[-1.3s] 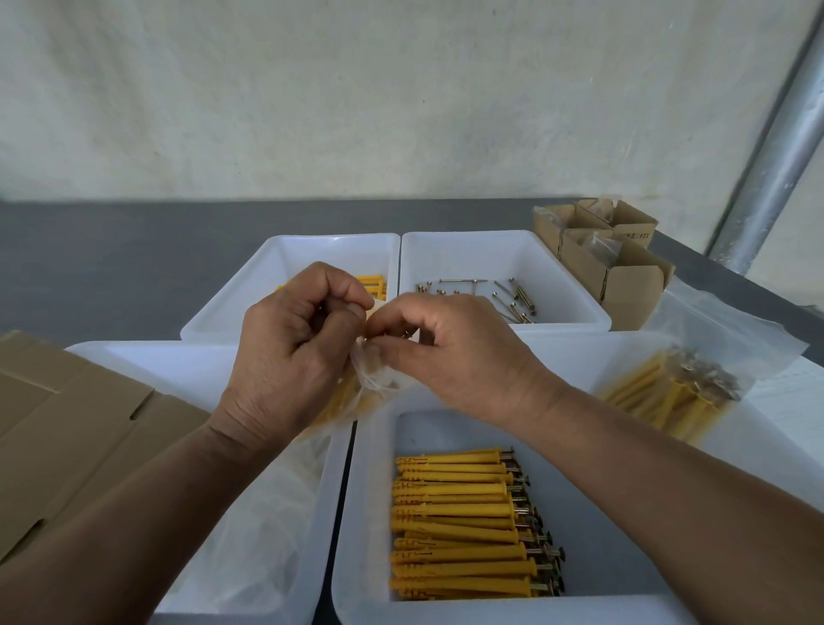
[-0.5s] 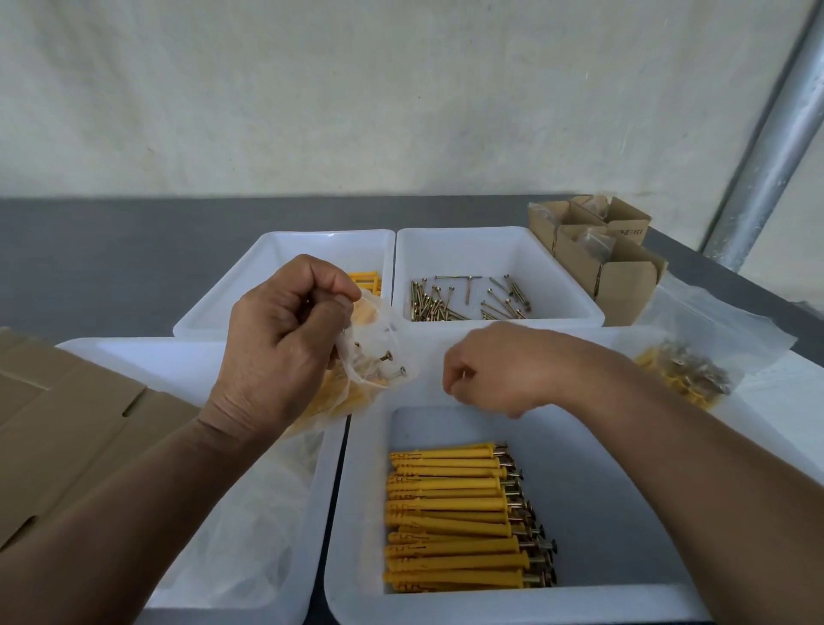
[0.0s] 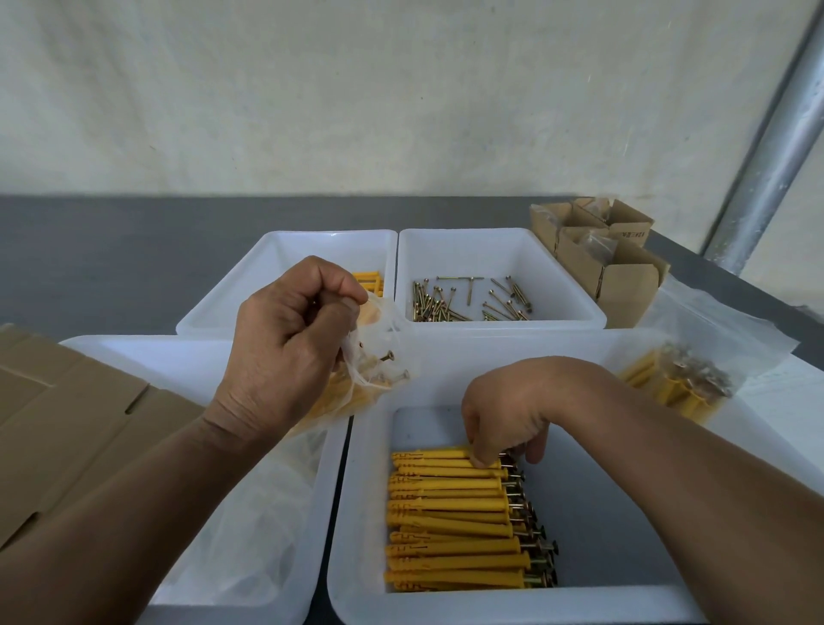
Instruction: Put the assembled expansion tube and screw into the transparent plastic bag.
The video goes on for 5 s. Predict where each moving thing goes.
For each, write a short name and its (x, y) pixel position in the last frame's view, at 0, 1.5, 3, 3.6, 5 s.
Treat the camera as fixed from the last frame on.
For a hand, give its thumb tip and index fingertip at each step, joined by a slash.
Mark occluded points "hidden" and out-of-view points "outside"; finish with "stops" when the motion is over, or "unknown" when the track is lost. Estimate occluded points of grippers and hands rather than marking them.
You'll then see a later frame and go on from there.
pair of yellow expansion tubes with screws: (449, 452) (451, 287) hidden hidden hidden
pair of yellow expansion tubes with screws: hidden (452, 460) (452, 460) (452, 462) (439, 434)
right hand: (473, 462)/(483, 444) (487, 254)/(484, 269) (425, 319)/(423, 339) (468, 463)/(478, 449) (464, 419)/(444, 416)

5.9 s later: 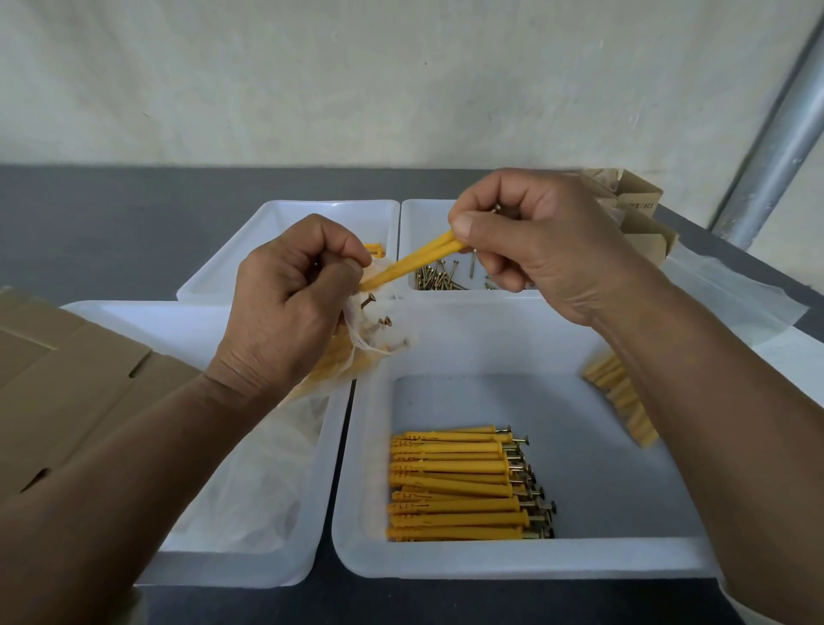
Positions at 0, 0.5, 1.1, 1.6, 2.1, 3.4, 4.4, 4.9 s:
pair of yellow expansion tubes with screws: (420, 259) (408, 277) (376, 295) (366, 300) (367, 303) hidden hidden hidden
pair of yellow expansion tubes with screws: (456, 437) (456, 437) (456, 437) (456, 437) (456, 437) (458, 433) (443, 406) (429, 348)
right hand: (456, 227)/(457, 227) (444, 256)/(441, 253) (384, 290)/(381, 280) (378, 301)/(371, 288) (378, 306)/(377, 289) (493, 443)/(497, 438) (488, 408)/(469, 402) (443, 318)/(443, 327)

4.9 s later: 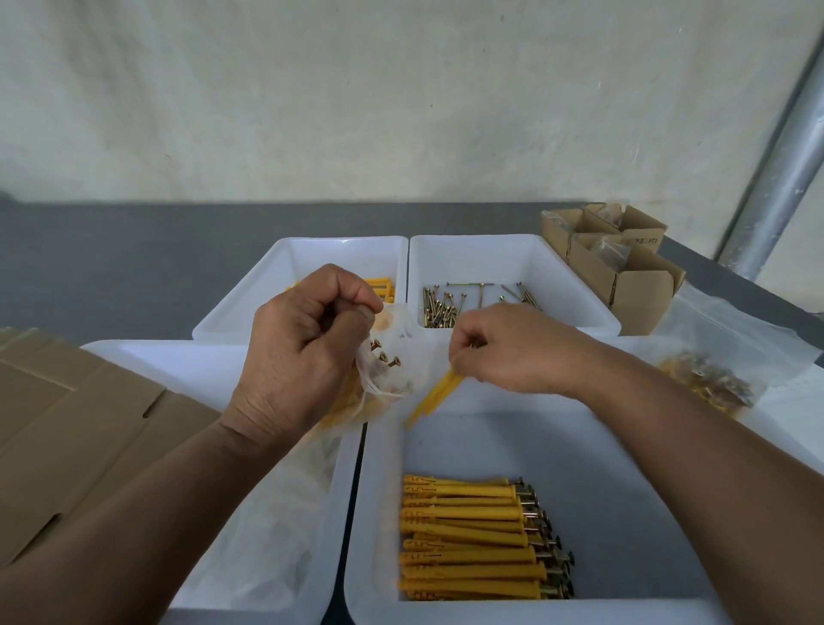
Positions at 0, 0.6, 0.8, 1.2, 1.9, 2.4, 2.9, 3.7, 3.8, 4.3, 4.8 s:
clear zip bag of yellow anchors: (360, 374) (362, 375) (362, 374) (362, 376) (358, 383) (359, 382) (354, 383) (341, 370) (344, 368) (381, 346) (483, 319)
pair of yellow expansion tubes with screws: (440, 390) (448, 303) (424, 318) (387, 338) (380, 339) (375, 344) hidden hidden hidden hidden hidden
left hand: (358, 306)/(382, 312) (359, 305)/(382, 312) (358, 304)/(382, 311) (360, 306)/(382, 309) (361, 303)/(382, 307) (358, 302)/(376, 306) (354, 299)/(372, 303) (339, 282)/(354, 278) (346, 282)/(362, 275) (359, 292)/(364, 256) (411, 360)/(420, 343)
right hand: (454, 358)/(454, 367) (488, 281)/(496, 278) (461, 299)/(462, 297) (394, 318)/(407, 314) (375, 347)/(372, 327) (379, 338)/(377, 324) (376, 340)/(363, 318) (383, 296)/(396, 297) (364, 339)/(379, 291) (409, 311)/(398, 288) (503, 275)/(478, 233)

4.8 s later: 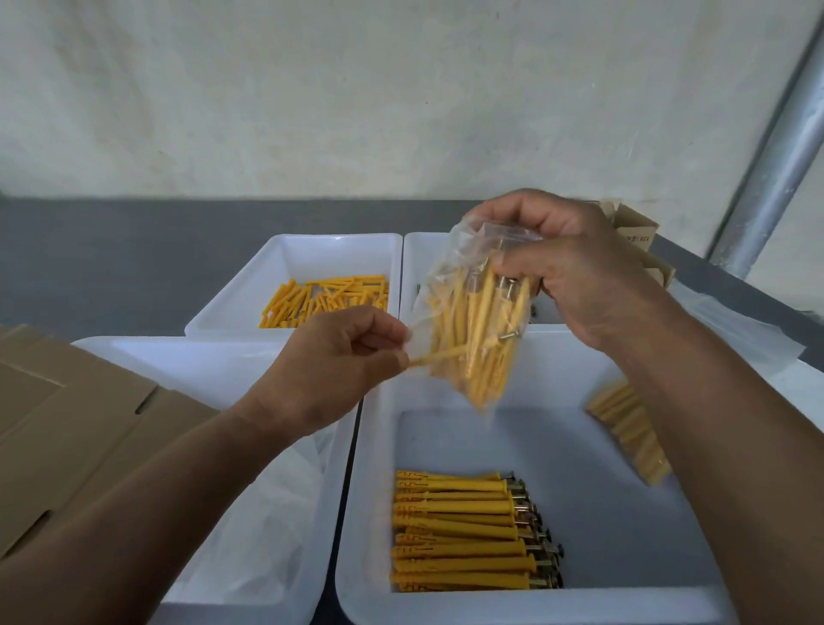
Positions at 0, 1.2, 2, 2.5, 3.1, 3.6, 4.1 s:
clear zip bag of yellow anchors: (474, 316) (478, 312) (423, 281) (418, 284) (422, 291) (423, 300) (427, 294)
left hand: (403, 356)/(412, 340) (472, 374)/(481, 320) (431, 308)/(442, 282) (415, 307)/(444, 288) (418, 329)/(433, 294) (418, 324)/(437, 293) (408, 294)/(424, 310)
right hand: (494, 272)/(469, 230) (499, 248)/(486, 227) (451, 305)/(434, 266) (439, 312)/(432, 257) (462, 307)/(438, 245) (453, 300)/(440, 252) (444, 286)/(444, 252)

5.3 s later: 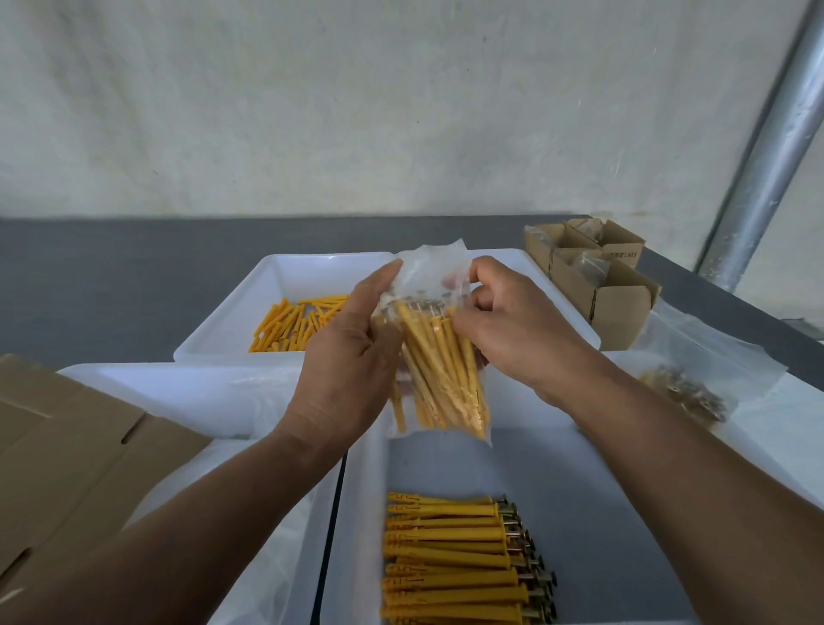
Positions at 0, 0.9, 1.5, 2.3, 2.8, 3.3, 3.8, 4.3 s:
clear zip bag of yellow anchors: (433, 344) (440, 403) (444, 392) (437, 305) (383, 328) (385, 324) (417, 323) (494, 327)
left hand: (395, 316)/(404, 257) (433, 389)/(452, 357) (429, 371)/(433, 332) (369, 298)/(372, 302) (327, 287)/(335, 290) (319, 303)/(330, 306) (342, 300)/(366, 303) (420, 330)/(437, 333)
right hand: (452, 313)/(437, 289) (465, 358)/(458, 358) (444, 335)/(460, 344) (488, 268)/(481, 260) (450, 329)/(437, 328) (447, 301)/(441, 319) (463, 256)/(465, 283) (523, 231)/(528, 262)

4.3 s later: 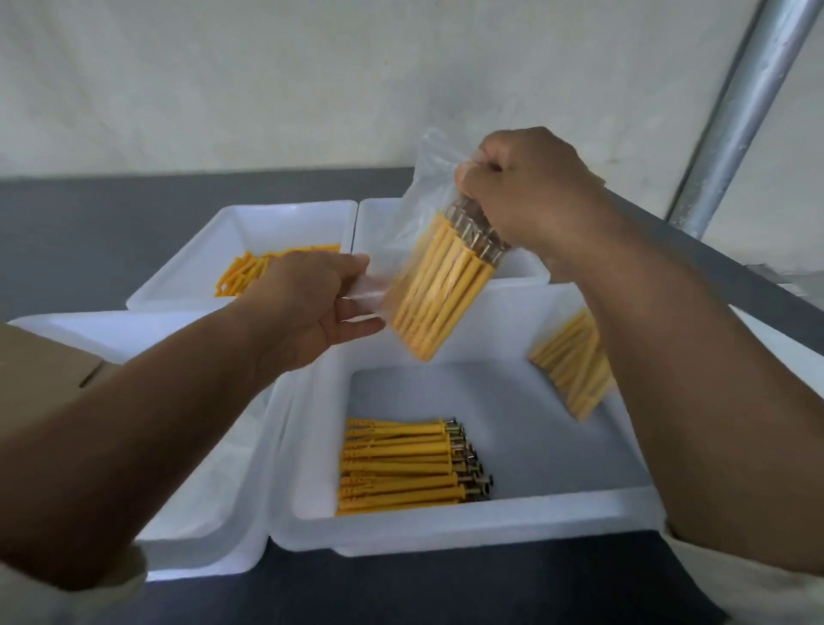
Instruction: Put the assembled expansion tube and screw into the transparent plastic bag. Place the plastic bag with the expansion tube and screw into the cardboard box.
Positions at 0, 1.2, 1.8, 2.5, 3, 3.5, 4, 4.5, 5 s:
clear zip bag of yellow anchors: (435, 258) (570, 337) (541, 340) stops
flattened cardboard box: (39, 380) (39, 380) (39, 380) (39, 380) outside outside outside outside outside
empty clear plastic bag: hidden hidden hidden (184, 464) (184, 464) (167, 488) (209, 480) (170, 443) (204, 437)
left hand: (368, 266)/(386, 269) (545, 350)/(541, 309) (489, 307)/(478, 292) (217, 265)/(208, 252) (8, 349)/outside outside outside outside outside
right hand: (460, 159)/(468, 192) (576, 256)/(591, 248) (521, 201)/(547, 226) (178, 316)/(209, 331) (108, 450)/(94, 410) (128, 464)/(134, 454) (136, 463)/(146, 455) (79, 396)/(93, 379) (147, 237)/(160, 240)

